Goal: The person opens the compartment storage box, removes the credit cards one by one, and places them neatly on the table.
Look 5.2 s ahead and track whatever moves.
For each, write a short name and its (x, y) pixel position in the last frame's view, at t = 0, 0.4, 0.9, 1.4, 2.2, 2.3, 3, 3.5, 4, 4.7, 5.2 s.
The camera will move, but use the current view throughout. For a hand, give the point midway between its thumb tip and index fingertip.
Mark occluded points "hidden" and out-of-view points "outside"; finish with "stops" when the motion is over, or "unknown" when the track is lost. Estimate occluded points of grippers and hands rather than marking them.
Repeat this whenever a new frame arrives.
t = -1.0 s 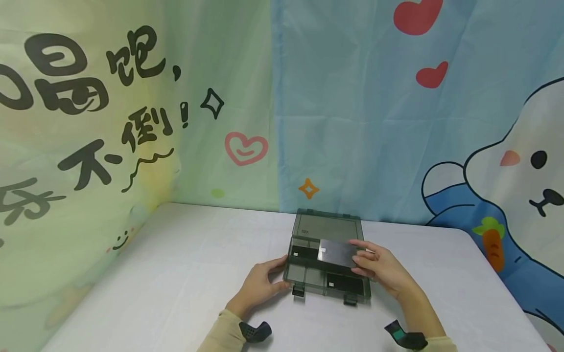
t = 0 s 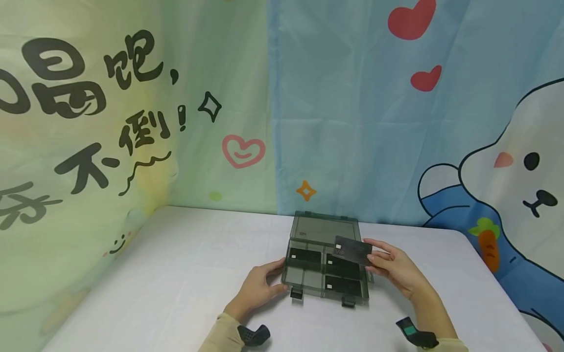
black credit card: (353, 250) (360, 248) (369, 247) (373, 249) (380, 254) (381, 255) (391, 259) (392, 263) stops
right hand: (371, 244) (377, 243) (386, 244) (392, 246) (397, 248) (398, 248) (408, 254) (408, 257) stops

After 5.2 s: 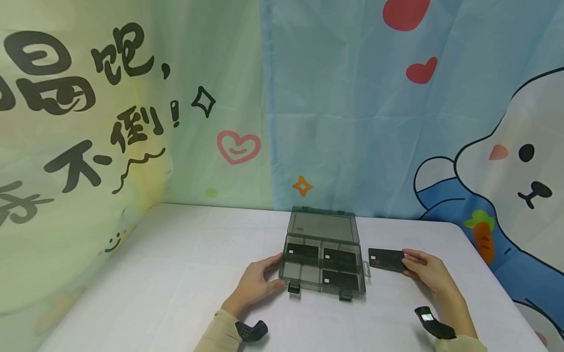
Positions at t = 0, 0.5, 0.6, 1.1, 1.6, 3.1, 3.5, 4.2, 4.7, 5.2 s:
right hand: (405, 253) (405, 254) (405, 254) (405, 256) (405, 257) (406, 259) (406, 259) (406, 259) (404, 252) (393, 245)

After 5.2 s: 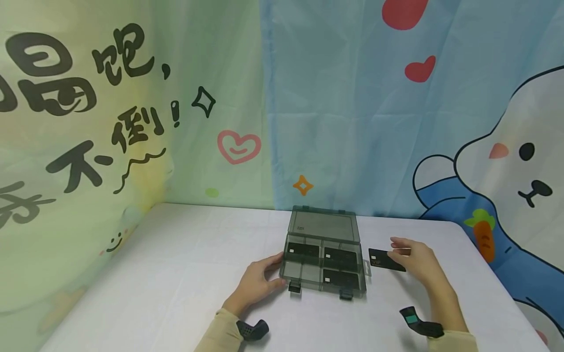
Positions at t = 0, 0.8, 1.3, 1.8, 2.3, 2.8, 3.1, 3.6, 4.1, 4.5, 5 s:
right hand: (393, 244) (371, 242) (361, 241) (353, 244) (348, 247) (345, 248) (340, 252) (336, 251) (328, 248) (323, 249) (321, 251)

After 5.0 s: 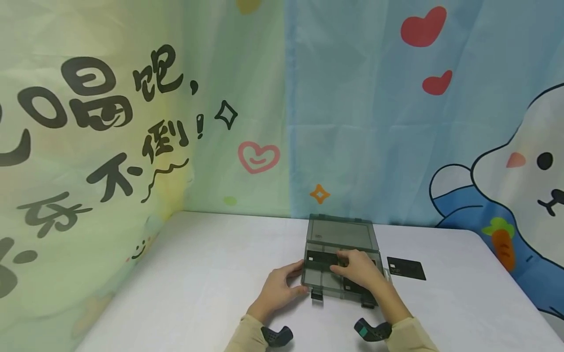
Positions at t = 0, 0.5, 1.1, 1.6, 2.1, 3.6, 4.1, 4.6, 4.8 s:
right hand: (339, 258) (336, 258) (345, 249) (346, 251) (343, 250) (336, 248) (337, 249) stops

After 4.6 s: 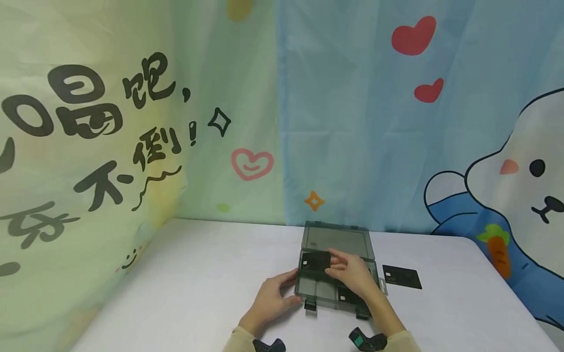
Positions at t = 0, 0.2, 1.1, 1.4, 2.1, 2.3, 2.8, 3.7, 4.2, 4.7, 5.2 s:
black credit card: (318, 262) (319, 260) (346, 241) (366, 239) (404, 249) (413, 254) (433, 264) (440, 276) stops
right hand: (332, 256) (335, 254) (366, 236) (388, 235) (423, 245) (433, 249) (456, 260) (465, 275) (462, 277) stops

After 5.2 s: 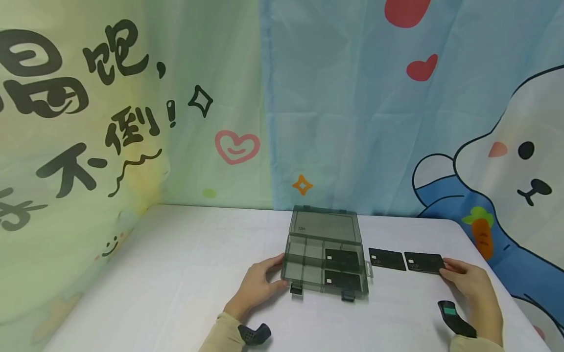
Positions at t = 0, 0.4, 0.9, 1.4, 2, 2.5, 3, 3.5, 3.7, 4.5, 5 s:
right hand: (444, 260) (443, 262) (443, 263) (441, 262) (432, 247) (403, 233) (373, 233) (355, 242) (352, 246) unknown

